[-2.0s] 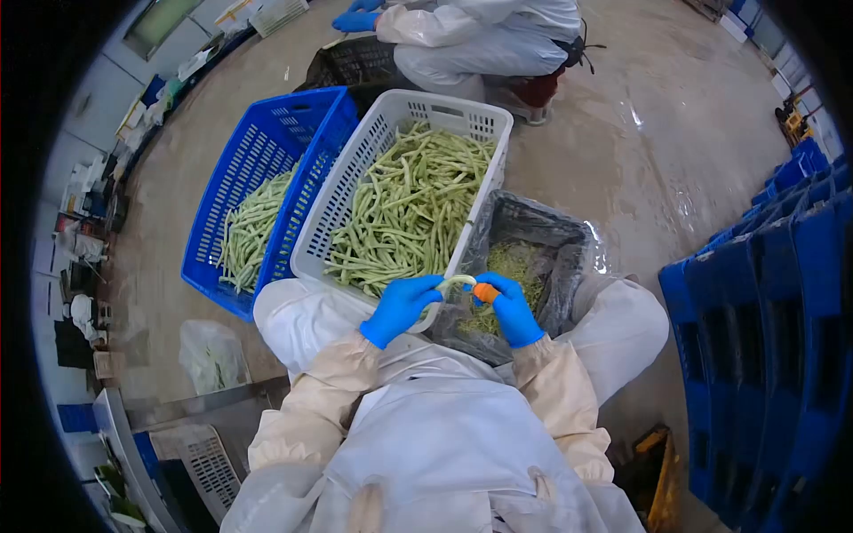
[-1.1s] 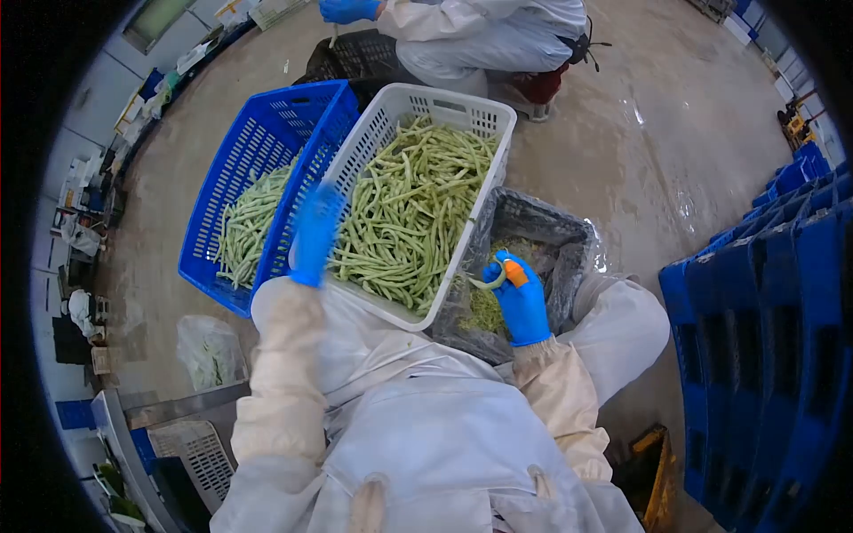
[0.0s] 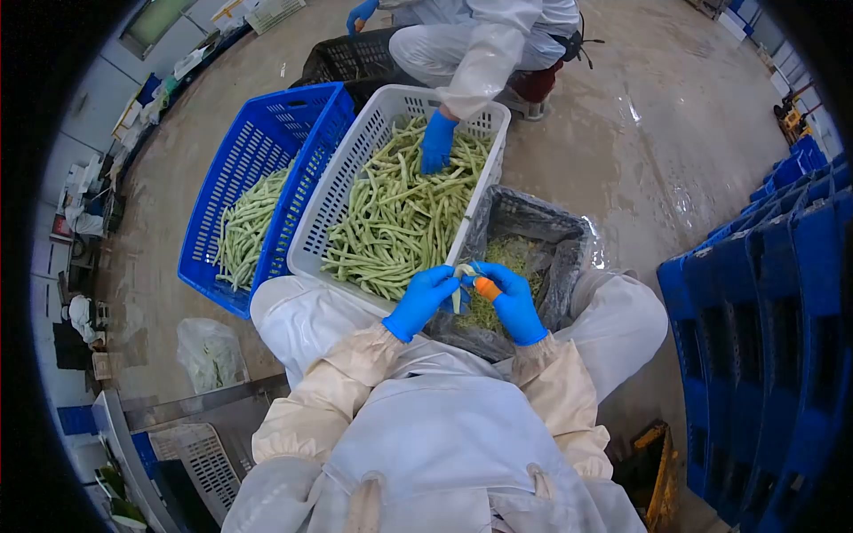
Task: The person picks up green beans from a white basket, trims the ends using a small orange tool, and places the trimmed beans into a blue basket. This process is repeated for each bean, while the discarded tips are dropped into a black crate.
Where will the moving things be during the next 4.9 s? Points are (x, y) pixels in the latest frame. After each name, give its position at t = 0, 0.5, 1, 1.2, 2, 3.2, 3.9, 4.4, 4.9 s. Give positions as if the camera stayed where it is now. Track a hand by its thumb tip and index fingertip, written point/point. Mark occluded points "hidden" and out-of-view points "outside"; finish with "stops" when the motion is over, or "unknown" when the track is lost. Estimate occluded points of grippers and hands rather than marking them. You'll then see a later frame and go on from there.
small orange trimming tool: (486, 288) (482, 288) (486, 284) (489, 284) (471, 296) (459, 294) (502, 272) (501, 286) (479, 282)
curved green bean: (460, 276) (458, 275) (465, 275) (467, 276) (444, 262) (421, 259) (418, 262) hidden hidden
left hand: (458, 281)/(465, 281) (456, 281)/(457, 280) (461, 286)/(453, 282) (463, 284)/(461, 280) (444, 255)/(445, 259) (414, 251)/(420, 256) (421, 275)/(414, 270) (359, 226)/(357, 223) (429, 269)/(428, 267)
right hand: (480, 280)/(474, 270) (476, 284)/(471, 274) (481, 279)/(476, 277) (485, 279)/(478, 278) (469, 289)/(470, 267) (460, 290)/(462, 280) (496, 269)/(500, 263) (500, 293)/(507, 278) (478, 280)/(482, 264)

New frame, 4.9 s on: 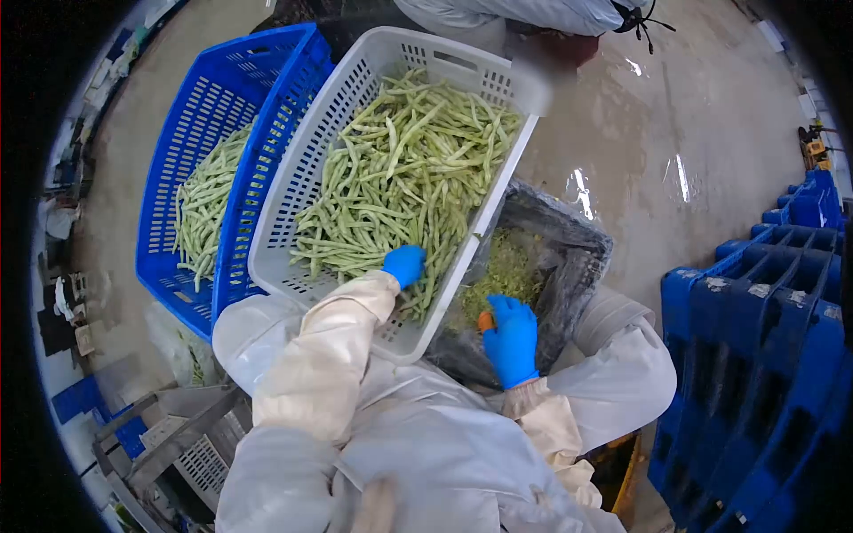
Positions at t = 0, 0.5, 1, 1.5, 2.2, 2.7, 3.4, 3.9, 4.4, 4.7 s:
small orange trimming tool: (485, 321) (474, 338) (495, 348) (483, 370) (498, 358) (513, 326) (488, 325) (489, 328) (508, 360) (507, 353)
green bean: hidden (441, 274) (467, 313) (457, 334) (469, 337) hidden hidden hidden hidden hidden
green bean: hidden hidden hidden hidden hidden hidden hidden (444, 268) (465, 309) (468, 310)
left hand: (420, 267)/(418, 264) (445, 287)/(452, 271) (455, 309)/(464, 299) (473, 317)/(482, 318) (468, 343)/(475, 342) (323, 273)/(329, 260) (416, 254)/(410, 252) (417, 240)/(429, 238) (438, 282)/(451, 276) (459, 285)/(469, 265)
right hand: (484, 319)/(491, 299) (473, 330)/(468, 316) (492, 344)/(490, 335) (473, 368)/(472, 360) (498, 355)/(498, 340) (516, 327)/(520, 326) (488, 321)/(501, 302) (493, 320)/(493, 302) (503, 357)/(490, 345) (503, 348)/(499, 337)

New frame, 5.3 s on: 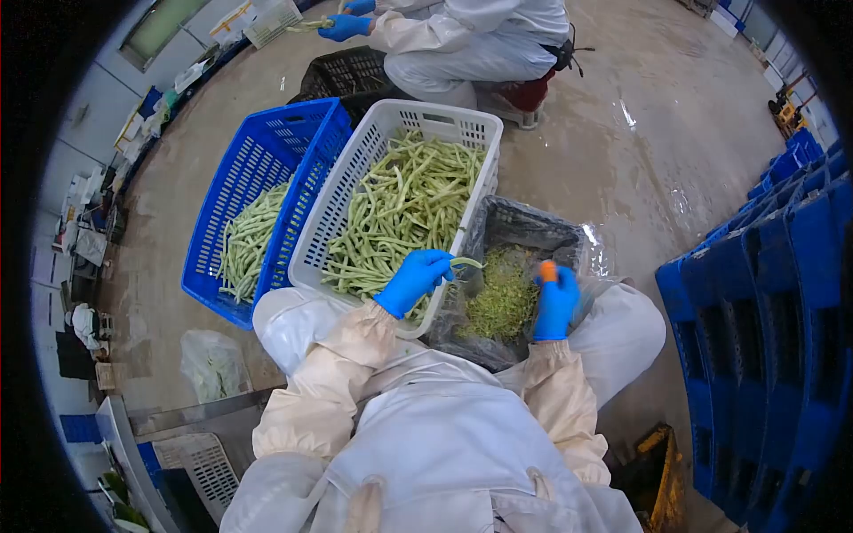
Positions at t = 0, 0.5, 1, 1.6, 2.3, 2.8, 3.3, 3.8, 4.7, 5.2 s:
small orange trimming tool: (548, 272) (500, 296) (473, 308) (494, 293) (480, 291) (457, 288) (457, 312) (448, 323) (494, 292) (522, 282)
green bean: (456, 261) (457, 270) (442, 293) hidden hidden hidden hidden hidden hidden hidden
green bean: hidden hidden hidden hidden hidden (397, 239) (419, 257) (464, 257) (453, 288) (244, 172)
left hand: (448, 266)/(456, 269) (450, 268)/(455, 262) (430, 284)/(434, 284) (340, 220)/(341, 218) (435, 266)/(427, 268) (393, 220)/(404, 222) (414, 230)/(424, 232) (470, 251)/(472, 257) (455, 290)/(460, 286) (245, 176)/(239, 171)
right hand: (548, 270)/(546, 267) (492, 292)/(471, 292) (468, 305)/(462, 306) (486, 290)/(484, 293) (480, 287)/(487, 276) (454, 281)/(458, 266) (453, 309)/(450, 296) (455, 317)/(451, 306) (485, 288)/(484, 281) (520, 283)/(521, 280)

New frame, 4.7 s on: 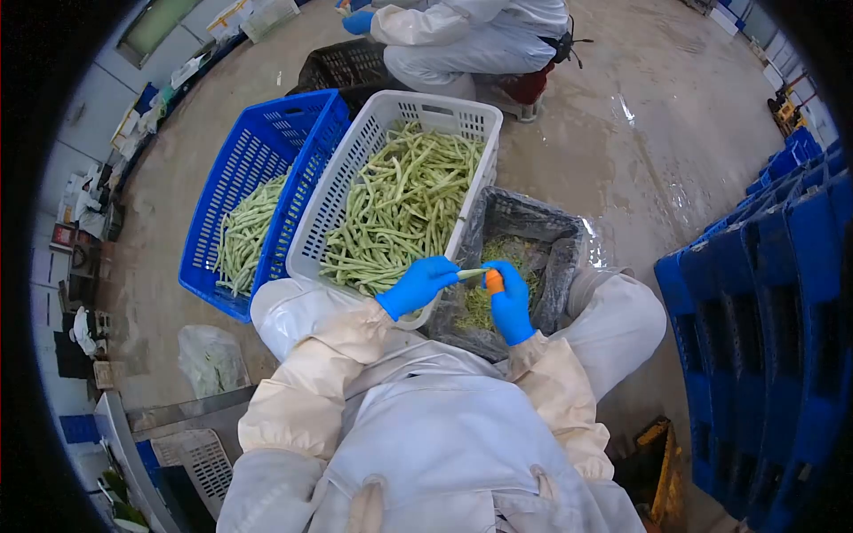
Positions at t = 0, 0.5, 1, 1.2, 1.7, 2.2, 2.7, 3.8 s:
small orange trimming tool: (494, 281) (522, 272) (489, 280) (477, 279) (520, 265) (527, 274) (533, 273) (476, 299)
green bean: (453, 277) (242, 163) hidden hidden hidden hidden hidden hidden
green bean: hidden hidden hidden hidden (477, 223) (485, 269) (474, 284) (461, 254)
left hand: (456, 279)/(460, 276) (243, 166)/(236, 162) (431, 281)/(426, 280) (433, 275)/(428, 275) (466, 236)/(471, 214) (484, 276)/(478, 278) (483, 270)/(480, 258) (460, 229)/(463, 235)
right hand: (486, 277)/(485, 271) (520, 273)/(521, 270) (487, 277)/(492, 269) (476, 276)/(480, 270) (515, 262)/(517, 255) (526, 271)/(531, 267) (533, 272)/(537, 265) (477, 295)/(478, 287)

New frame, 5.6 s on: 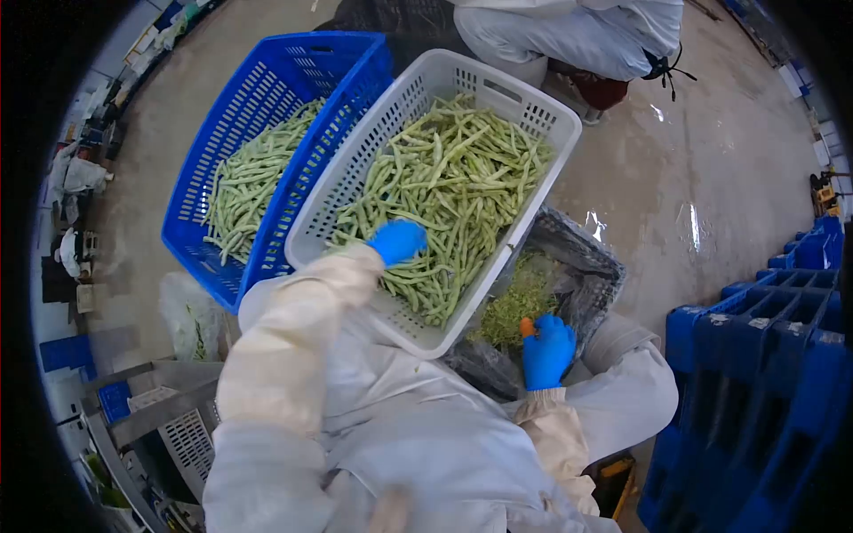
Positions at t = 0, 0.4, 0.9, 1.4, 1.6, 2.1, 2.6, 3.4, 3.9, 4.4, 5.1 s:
small orange trimming tool: (528, 326) (509, 327) (506, 337) (505, 334) (501, 350) (502, 353) (544, 352) (529, 353) (547, 336) (532, 329) (510, 325)
green bean: hidden hidden hidden (436, 214) (475, 246) (506, 281) (534, 311) (481, 329) (387, 238) hidden hidden
left hand: (420, 243)/(417, 241) (439, 285)/(437, 283) (458, 283)/(452, 283) (436, 244)/(443, 233) (474, 279)/(485, 262) (503, 289)/(510, 284) (516, 317)/(518, 319) (465, 336)/(469, 325) (378, 232)/(395, 229) (386, 227)/(383, 223) (427, 237)/(431, 239)
right hand: (529, 327)/(539, 323) (509, 322)/(518, 313) (506, 332)/(512, 327) (504, 331)/(510, 321) (498, 343)/(507, 324) (504, 354)/(509, 345) (540, 353)/(544, 347) (531, 350)/(531, 339) (545, 331)/(535, 326) (533, 331)/(545, 313) (510, 321)/(521, 301)

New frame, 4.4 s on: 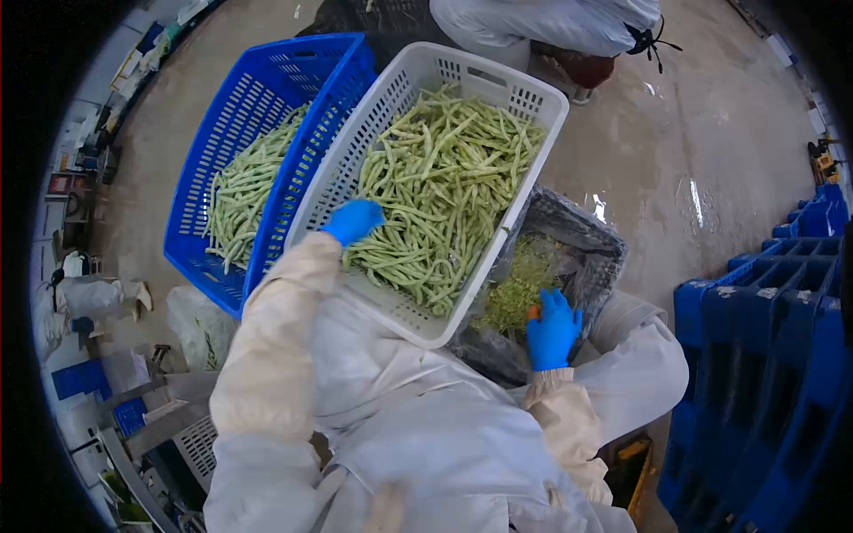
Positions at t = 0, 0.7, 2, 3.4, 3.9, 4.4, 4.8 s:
small orange trimming tool: (534, 312) (510, 308) (481, 358) (540, 312) (517, 306) (497, 312) (495, 339)
green bean: hidden (419, 238) (488, 284) (301, 191) hidden hidden hidden
green bean: hidden hidden hidden hidden hidden (422, 233) (475, 281)
left hand: (381, 221)/(378, 217) (422, 227)/(426, 228) (496, 268)/(499, 272) (312, 204)/(319, 193) (425, 258)/(421, 259) (423, 240)/(418, 246) (481, 284)/(475, 291)
right hand: (535, 314)/(546, 295) (510, 303)/(519, 283) (480, 352)/(479, 344) (537, 309)/(533, 306) (517, 304)/(523, 290) (497, 305)/(501, 292) (494, 333)/(495, 312)

